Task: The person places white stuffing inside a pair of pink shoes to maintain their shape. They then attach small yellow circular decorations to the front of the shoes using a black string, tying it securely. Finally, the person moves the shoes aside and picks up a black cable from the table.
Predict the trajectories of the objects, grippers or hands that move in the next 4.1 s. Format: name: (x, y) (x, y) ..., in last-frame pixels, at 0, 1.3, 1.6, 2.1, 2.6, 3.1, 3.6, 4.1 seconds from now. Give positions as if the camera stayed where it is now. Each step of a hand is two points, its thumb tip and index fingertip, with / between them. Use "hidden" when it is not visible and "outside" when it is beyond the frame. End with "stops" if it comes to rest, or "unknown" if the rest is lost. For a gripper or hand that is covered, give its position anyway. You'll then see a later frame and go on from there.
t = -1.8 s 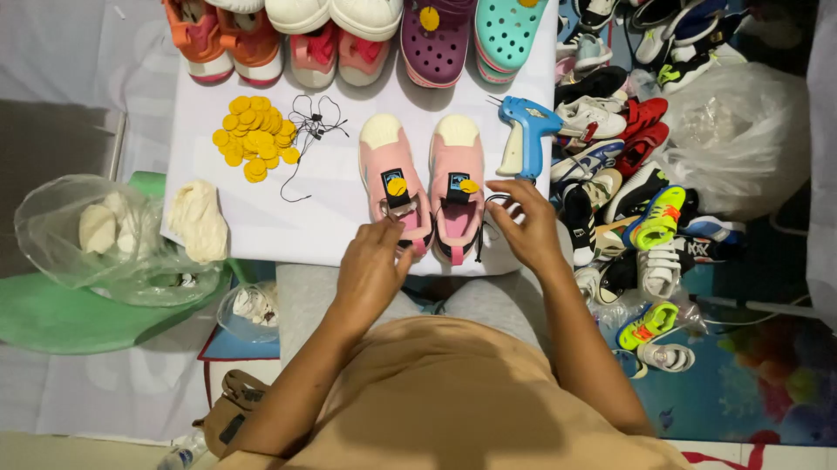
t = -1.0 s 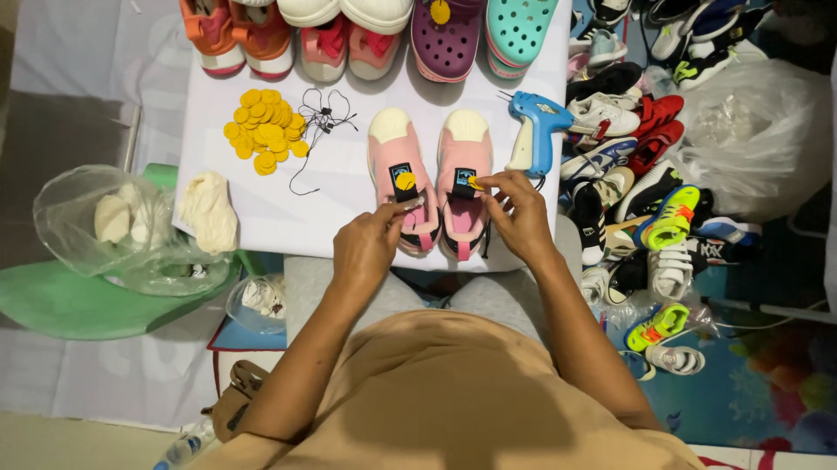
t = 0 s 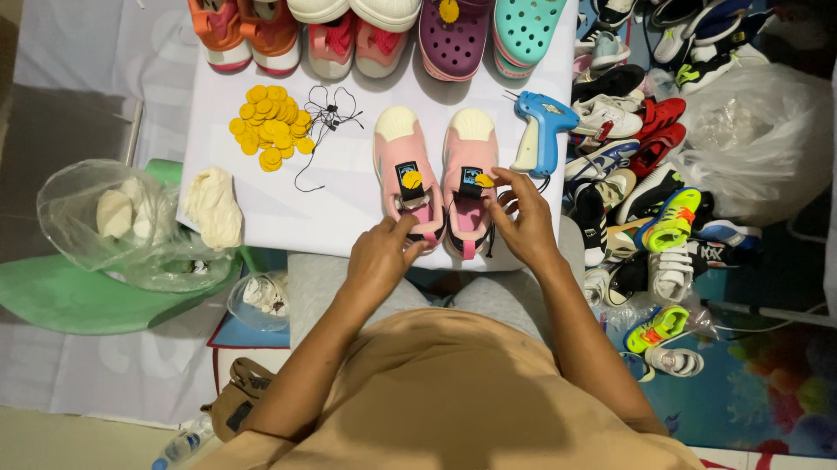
left hand: (423, 248)/(417, 225) (463, 213)/(455, 199) (467, 201)/(451, 205) (453, 210)/(450, 208) (441, 201)/(448, 198) (447, 222)/(454, 222) (444, 199)/(450, 189) (440, 196)/(443, 194)
right hand: (490, 201)/(492, 169) (485, 201)/(484, 179) (488, 200)/(486, 179) (493, 189)/(489, 182) (492, 182)/(484, 176) stops

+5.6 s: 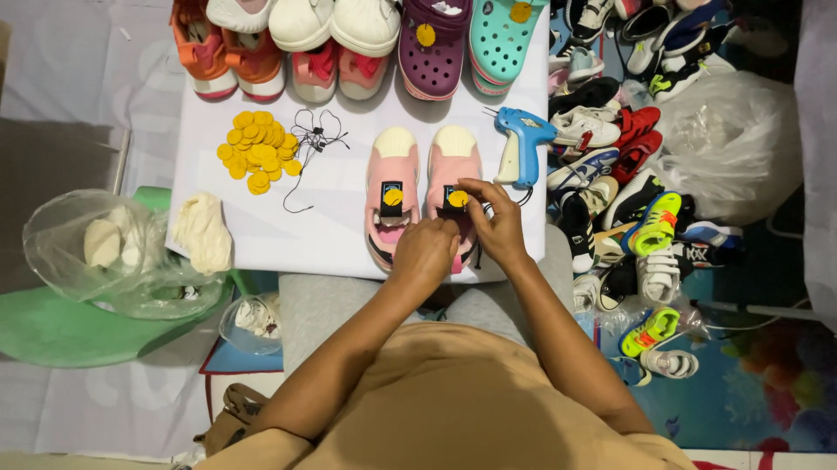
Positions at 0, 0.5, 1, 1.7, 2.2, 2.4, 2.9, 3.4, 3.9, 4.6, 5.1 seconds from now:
pink shoe with white toe cap: (392, 196) (392, 196) (392, 196) (392, 196) (392, 196) (392, 196) (392, 196) (392, 196) (392, 196) (402, 204) (408, 209)
yellow round tag with black string: (458, 198) (461, 198) (465, 190) (466, 193) (467, 195) (468, 195) (471, 197) (468, 197) (476, 201) stops
left hand: (457, 239)/(452, 239) (454, 237)/(452, 233) (449, 223)/(444, 222) (437, 188)/(433, 191) (433, 219)/(433, 218) (433, 220)/(430, 222) (436, 182)/(433, 177) (414, 153)/(425, 138) (356, 251)/(356, 250) (411, 261)/(407, 242) (388, 248)/(362, 219)
right hand: (470, 199)/(459, 181) (471, 197)/(460, 189) (473, 207)/(465, 185) (478, 193)/(474, 176) (478, 211)/(470, 191) (478, 211)/(468, 191) (477, 212)/(470, 193) (476, 216)/(474, 184) (468, 250)/(504, 208) (439, 270)/(422, 257) (453, 260)/(435, 248)

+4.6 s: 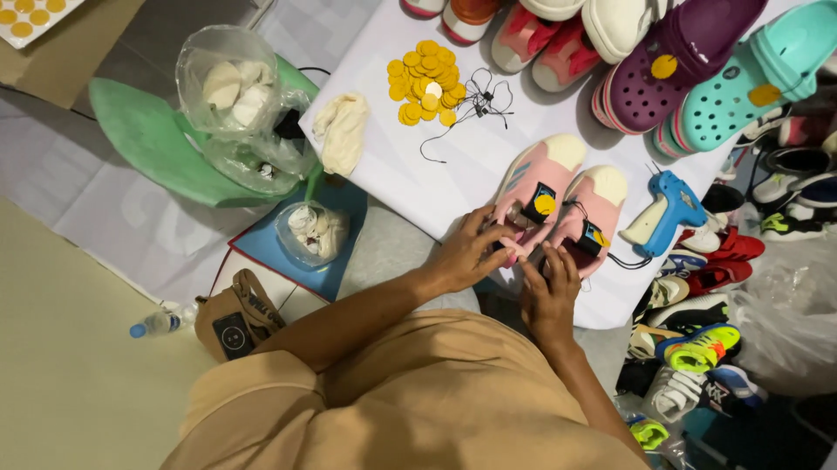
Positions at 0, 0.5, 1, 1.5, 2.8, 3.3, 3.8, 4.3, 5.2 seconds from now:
pink shoe with white toe cap: (583, 230) (590, 226) (607, 229) stops
wad of white stuffing: (341, 132) (341, 132) (344, 105) (571, 281) (604, 354) (571, 334) (557, 296) (567, 306) (603, 294)
left hand: (508, 254)/(515, 235) (494, 231)/(487, 193) (342, 128)/(335, 95) (562, 287)/(566, 232) (619, 341)/(661, 318) (615, 344)/(641, 337) (591, 297)/(604, 287) (606, 316)/(619, 303) (593, 295)/(597, 270)
right hand: (526, 276)/(519, 257) (538, 274)/(531, 254) (541, 281)/(559, 252) (511, 317)/(570, 254) (549, 367)/(533, 348) (504, 341)/(509, 337) (499, 314)/(511, 306) (507, 338)/(515, 297) (566, 317)/(588, 287)

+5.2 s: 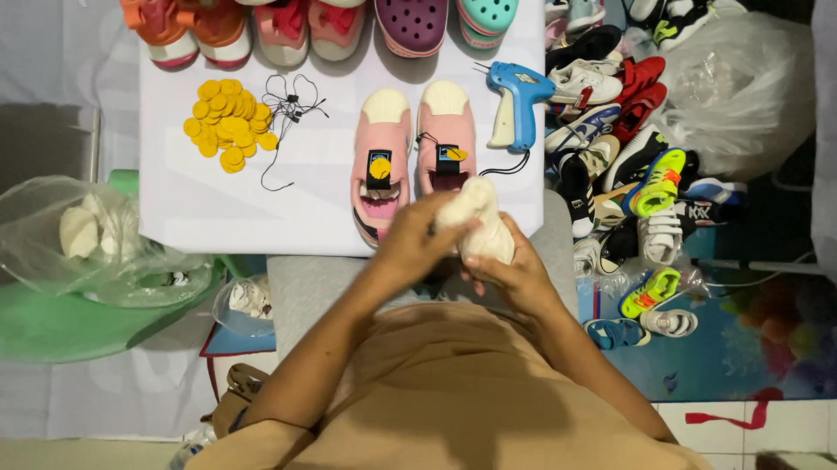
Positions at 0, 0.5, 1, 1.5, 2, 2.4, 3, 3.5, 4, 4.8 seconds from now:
wad of white stuffing: (477, 225) (462, 187) (484, 219) (473, 277) (469, 252) (446, 221) (472, 221) (458, 307) (454, 285) (466, 268)
left hand: (470, 230)/(465, 204) (487, 227)/(451, 168) (465, 275)/(470, 208) (487, 311)/(476, 269) (488, 278)/(477, 247) (467, 232)/(461, 203) (490, 249)/(460, 199) (461, 269)/(506, 243) (461, 200)/(491, 209) (477, 222)/(492, 218)
right hand: (470, 259)/(479, 218) (434, 288)/(482, 202) (537, 235)/(562, 201) (470, 268)/(471, 251) (486, 244)/(488, 231) (465, 250)/(455, 185) (450, 272)/(464, 229) (451, 329)/(425, 302) (433, 302)/(435, 274) (436, 286)/(442, 249)

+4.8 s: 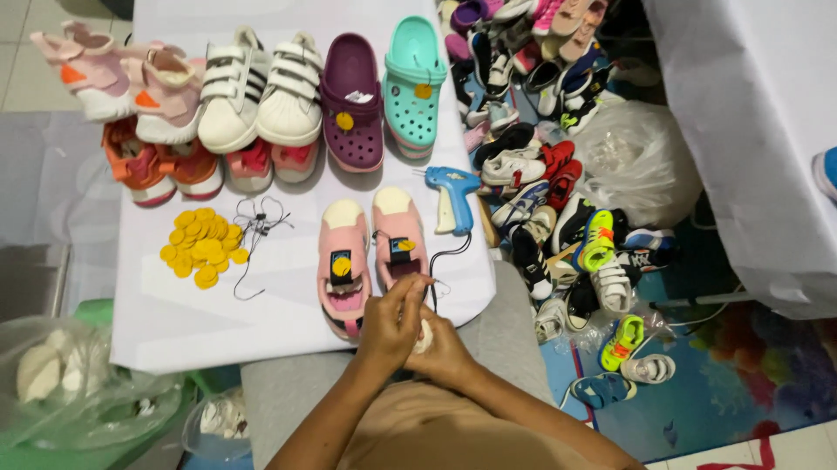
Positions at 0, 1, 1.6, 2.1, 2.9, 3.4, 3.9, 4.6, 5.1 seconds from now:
wad of white stuffing: (421, 334) (423, 320) (411, 350) (424, 320) (416, 357) (422, 336) (413, 320) (415, 303) (399, 285)
left hand: (420, 291)/(433, 285) (406, 318)/(411, 263) (431, 298)/(446, 303) (455, 305)/(448, 286) (452, 340)/(478, 335) (445, 313)/(462, 304) (414, 287)/(422, 271) (421, 307)/(426, 301) (408, 284)/(401, 279)
right hand: (398, 357)/(400, 321) (413, 350)/(412, 310) (395, 373)/(405, 351) (407, 354)/(404, 315) (413, 404)/(400, 390) (406, 371)/(402, 332) (407, 350)/(419, 308) (412, 327)/(401, 346) (414, 325)/(409, 293)

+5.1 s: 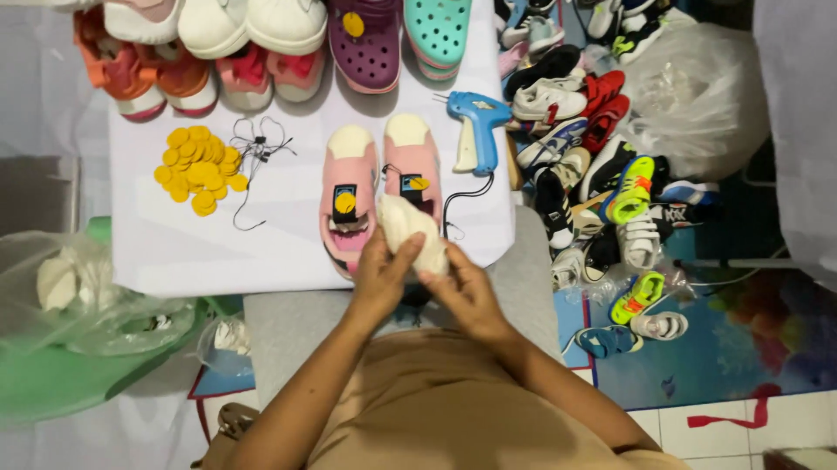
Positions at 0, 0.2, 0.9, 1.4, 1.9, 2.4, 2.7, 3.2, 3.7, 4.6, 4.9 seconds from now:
wad of white stuffing: (413, 236) (475, 207) (433, 244) (414, 238) (410, 222) (418, 226) (422, 225) (418, 227) (412, 228) (418, 224) (416, 218)
left hand: (423, 237)/(416, 230) (418, 246)/(413, 217) (410, 212)/(430, 180) (406, 203)/(420, 181) (401, 203)/(419, 179) (401, 212)/(421, 186) (402, 213)/(424, 185) (399, 219)/(421, 189) (399, 223)/(414, 184) (404, 224)/(419, 184) (397, 227)/(423, 184)
right hand: (426, 280)/(424, 245) (475, 253)/(500, 220) (450, 276)/(438, 246) (430, 275)/(412, 240) (415, 248)/(411, 216) (415, 250)/(411, 218) (427, 275)/(415, 244) (409, 284)/(406, 243) (411, 287)/(404, 241) (407, 295)/(413, 245) (404, 273)/(406, 230)

